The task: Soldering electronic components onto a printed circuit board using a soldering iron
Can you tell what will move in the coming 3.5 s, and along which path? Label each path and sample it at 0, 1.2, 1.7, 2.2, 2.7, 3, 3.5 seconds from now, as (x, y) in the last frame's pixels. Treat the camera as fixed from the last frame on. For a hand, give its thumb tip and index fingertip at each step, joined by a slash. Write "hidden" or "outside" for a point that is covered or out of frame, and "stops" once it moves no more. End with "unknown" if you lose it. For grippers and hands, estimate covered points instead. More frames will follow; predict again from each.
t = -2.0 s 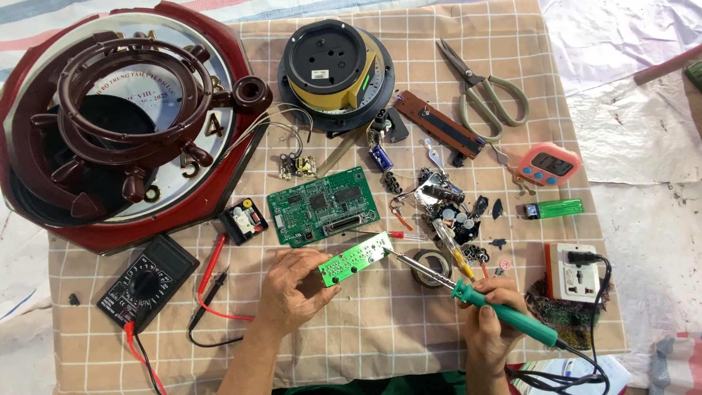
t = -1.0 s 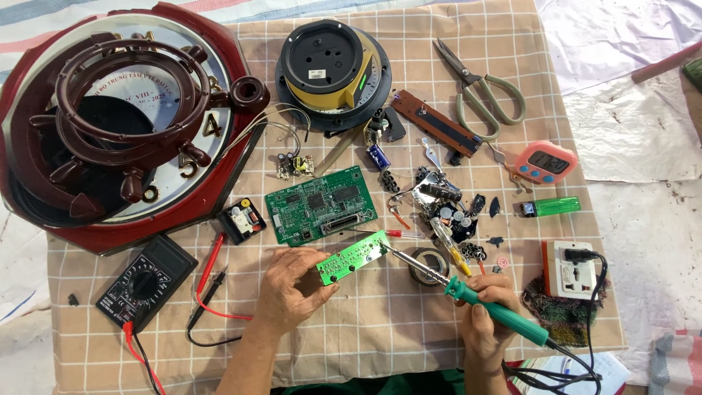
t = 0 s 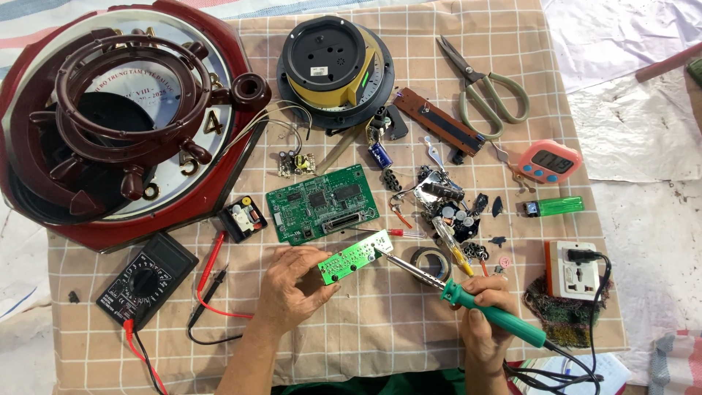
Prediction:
narrow green circuit board: (355, 257) (355, 255) (346, 255) (339, 260) (341, 260) (345, 258) (352, 255)
green-handled soldering iron: (467, 300) (469, 299) (447, 311) (434, 315) (417, 305) (430, 304) (513, 232)
left hand: (339, 285)/(328, 255) (338, 284)/(330, 255) (333, 285)/(321, 252) (329, 289)/(316, 253) (329, 288)/(312, 256) (330, 286)/(314, 257) (330, 277)/(318, 254)
right hand: (475, 310)/(476, 305) (475, 311)/(482, 301) (454, 322)/(457, 306) (447, 324)/(440, 314) (429, 310)/(426, 300) (442, 308)/(438, 298) (535, 250)/(523, 231)

